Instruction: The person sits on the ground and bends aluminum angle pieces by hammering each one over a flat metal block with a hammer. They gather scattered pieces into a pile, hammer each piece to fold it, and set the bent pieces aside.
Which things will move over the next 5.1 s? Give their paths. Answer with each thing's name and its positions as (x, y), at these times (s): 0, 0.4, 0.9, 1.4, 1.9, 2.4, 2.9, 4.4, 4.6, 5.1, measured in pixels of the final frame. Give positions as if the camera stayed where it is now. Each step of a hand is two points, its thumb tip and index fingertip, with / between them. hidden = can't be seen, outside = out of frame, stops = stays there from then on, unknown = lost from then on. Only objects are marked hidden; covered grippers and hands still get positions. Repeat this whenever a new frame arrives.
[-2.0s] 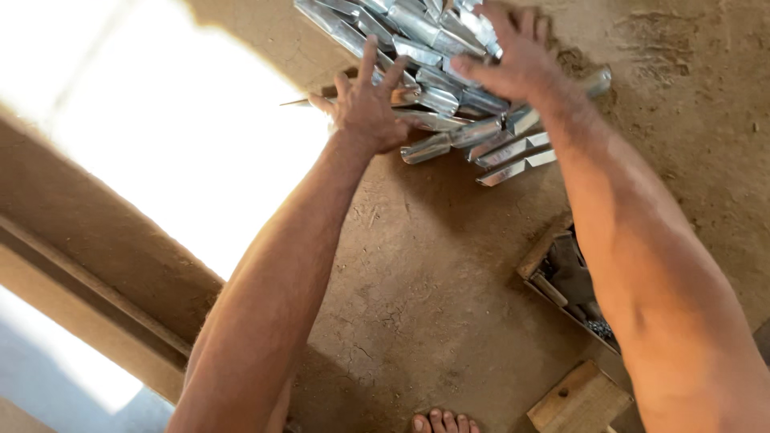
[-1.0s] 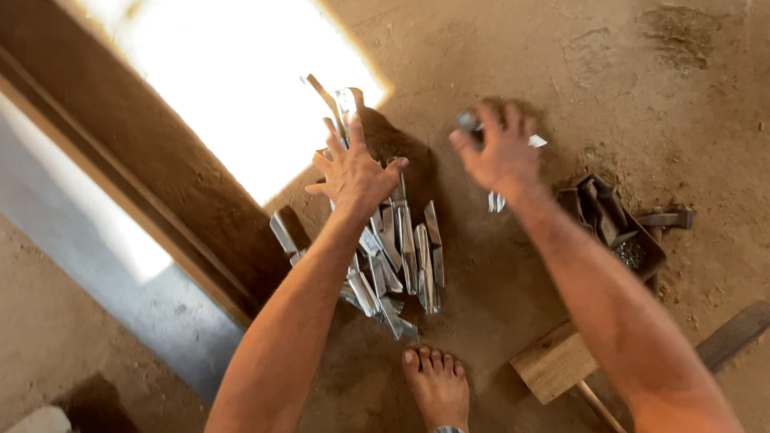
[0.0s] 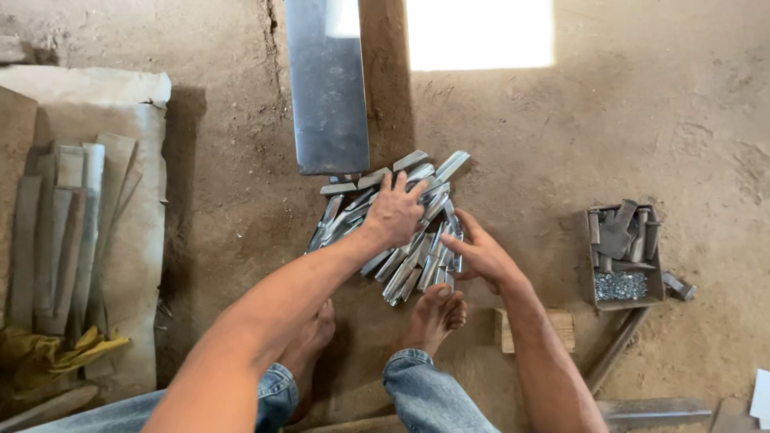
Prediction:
pile of aluminum angle pieces: (397, 229) (365, 240) (362, 236) (292, 230) (252, 201) (254, 181) (257, 174) (248, 166) stops
steel hammer with wooden handle: (628, 333) (628, 333) (628, 333) (628, 333) (628, 333) (628, 333) (628, 333) hidden (377, 72) (456, 230)
left hand: (425, 228)/(420, 209) (385, 252)/(398, 226) (425, 310)/(444, 274) (329, 304)/(339, 286) (245, 264)/(252, 258) (250, 203)/(248, 178) (324, 266)/(341, 231) (289, 280)/(281, 271) (283, 267)/(278, 268) (267, 222)/(256, 233)
right hand: (440, 231)/(457, 206) (391, 247)/(417, 201) (422, 205)/(378, 148) (332, 248)/(334, 199) (286, 264)/(292, 212) (317, 234)/(320, 204) (508, 363)/(525, 348) (313, 210)/(316, 191) (357, 155)/(366, 147) (438, 273)/(444, 259)

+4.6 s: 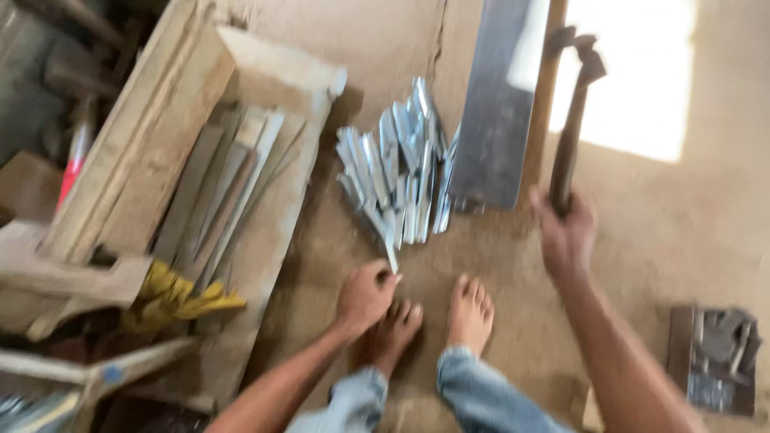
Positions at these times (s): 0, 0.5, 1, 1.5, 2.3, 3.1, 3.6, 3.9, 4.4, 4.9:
steel hammer with wooden handle: (571, 126) (571, 287) stops
notched aluminum angle piece: hidden (379, 226) (393, 239) (442, 236) (491, 246) (454, 259) (473, 279) (472, 289) (453, 257) (461, 227)
notched aluminum angle piece: hidden hidden hidden (396, 205) (395, 206) (381, 198) stops
left hand: (399, 270)/(390, 270) (389, 223)/(372, 229) (385, 229)/(382, 229) (388, 232)/(375, 214) (381, 200)/(395, 188) (449, 229)/(461, 231) (490, 272)/(483, 261) (461, 321)/(477, 242) (455, 280)/(447, 220) (452, 242)/(456, 187)
right hand: (529, 191)/(535, 187) (536, 321)/(547, 310) (394, 269)/(406, 263) (456, 261)/(468, 243) (508, 257)/(489, 263) (459, 285)/(472, 266) (460, 296)/(464, 286) (476, 307)/(457, 308) (503, 297)/(510, 279) (448, 324)/(448, 319)

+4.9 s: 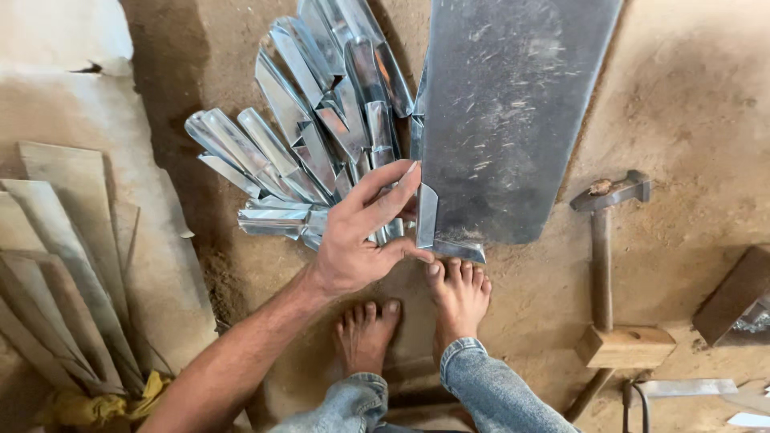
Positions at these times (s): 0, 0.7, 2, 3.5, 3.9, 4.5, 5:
steel hammer with wooden handle: (602, 247) (602, 247) (492, 277) (493, 275) (570, 264) (614, 292) (639, 315)
notched aluminum angle piece: (433, 238) (436, 223) (442, 188) (440, 185) (431, 227) (490, 147) (480, 265)
left hand: (423, 249)/(418, 171) (428, 239)/(431, 155) (444, 227)/(445, 153) (441, 231)/(441, 153) (434, 249)/(403, 129) (514, 237)/(554, 88) (481, 326)/(499, 206)
right hand: (440, 276)/(440, 265) (572, 281)/(607, 267) (494, 308)/(520, 281) (505, 306)/(522, 281) (548, 303)/(601, 269) (590, 348)/(647, 308) (638, 397)/(692, 345)

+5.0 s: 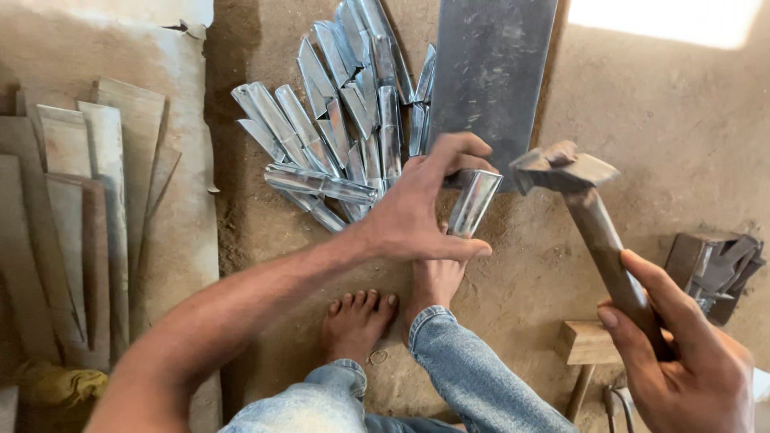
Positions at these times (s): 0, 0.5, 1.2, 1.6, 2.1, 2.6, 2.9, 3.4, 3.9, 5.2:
steel hammer with wooden handle: (596, 229) (594, 210) (534, 189) (519, 168) (540, 233) (550, 243) (571, 283) (504, 210) (527, 179) (475, 250)
notched aluminum angle piece: (474, 198) (472, 132) (461, 144) (459, 142) (467, 143) (467, 151) (483, 134) (467, 139) (459, 150) (442, 197)
left hand: (478, 247)/(485, 154) (448, 214)/(478, 69) (447, 216)/(478, 64) (442, 208)/(481, 74) (435, 211)/(487, 86) (490, 160)/(485, 71) (481, 205)/(482, 57) (447, 213)/(467, 70) (446, 212)/(460, 52) (429, 205)/(425, 151)
right hand: (607, 313)/(637, 256) (580, 275)/(622, 234) (540, 248)/(571, 210) (530, 237)/(559, 196) (527, 258)/(542, 245) (542, 269)/(566, 254) (559, 279)/(578, 275) (514, 249)/(534, 234) (534, 238)/(564, 188) (508, 305)/(518, 276)

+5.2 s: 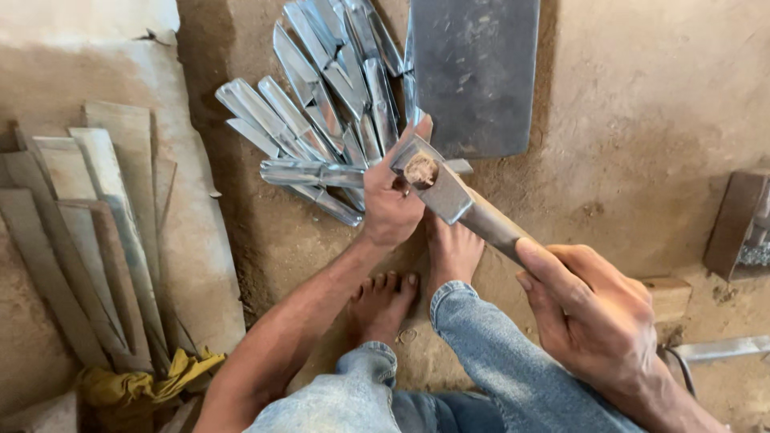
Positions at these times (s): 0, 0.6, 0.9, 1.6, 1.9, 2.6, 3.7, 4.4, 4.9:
steel hammer with wooden handle: (481, 219) (477, 181) (478, 178) (501, 199) (485, 182) (537, 231) (506, 225) (497, 190) (497, 190)
notched aluminum angle piece: (448, 166) (413, 139) (413, 138) (419, 122) (415, 136) (370, 135) (590, 29) stops
notched aluminum angle piece: (315, 174) (315, 174) (315, 174) (315, 174) (315, 174) (315, 174) (304, 173) (548, 181) (431, 196)
notched aluminum angle piece: hidden hidden hidden hidden hidden hidden (325, 147) (328, 152) (310, 143)
left hand: (434, 177)/(421, 119) (430, 172)/(415, 106) (429, 169)/(418, 105) (440, 168)/(426, 109) (438, 171)/(423, 102) (354, 144)/(363, 113) (311, 188)/(286, 141) (353, 173)/(319, 77) (410, 149)/(436, 143)
right hand: (524, 273)/(529, 241) (515, 244)/(507, 204) (514, 245)/(505, 206) (531, 258)/(539, 220) (515, 241)/(510, 204) (543, 266)/(556, 240) (481, 235)/(489, 204) (488, 215)/(497, 183) (444, 232)/(462, 195)

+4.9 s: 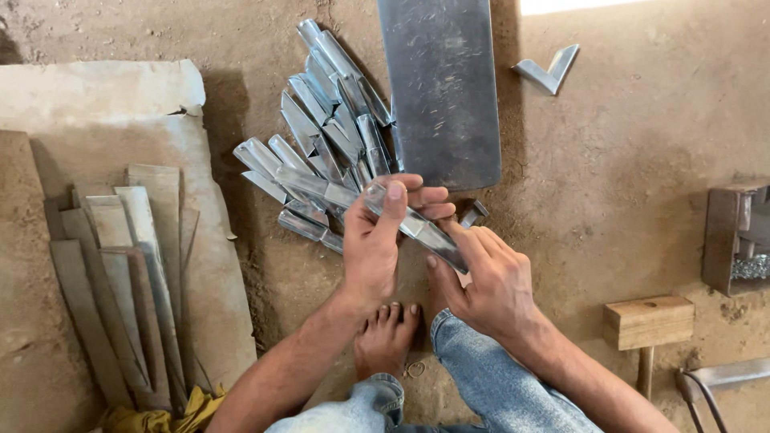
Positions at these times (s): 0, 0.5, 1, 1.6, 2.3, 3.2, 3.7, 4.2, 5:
steel hammer with wooden handle: (474, 219) (474, 219) (487, 261) (490, 237) (480, 225) (460, 232) (572, 209) (568, 207) (524, 165)
notched aluminum angle piece: (415, 226) (461, 236) (418, 216) (407, 181) (407, 183) (409, 181) (434, 108) (444, 204) (436, 140)
left hand: (395, 188)/(419, 181) (449, 306)/(451, 196) (430, 235)/(392, 170) (419, 201)/(403, 124) (426, 199)/(408, 127) (427, 201)/(408, 127) (454, 148)/(444, 70) (461, 249)/(459, 171) (437, 212)/(439, 75)
right hand: (433, 260)/(446, 225) (460, 273)/(444, 260) (495, 295)/(511, 274) (519, 296)/(533, 261) (507, 278)/(515, 244) (509, 277)/(513, 241) (565, 273)/(594, 241) (608, 287)/(625, 229) (547, 228)/(569, 183)

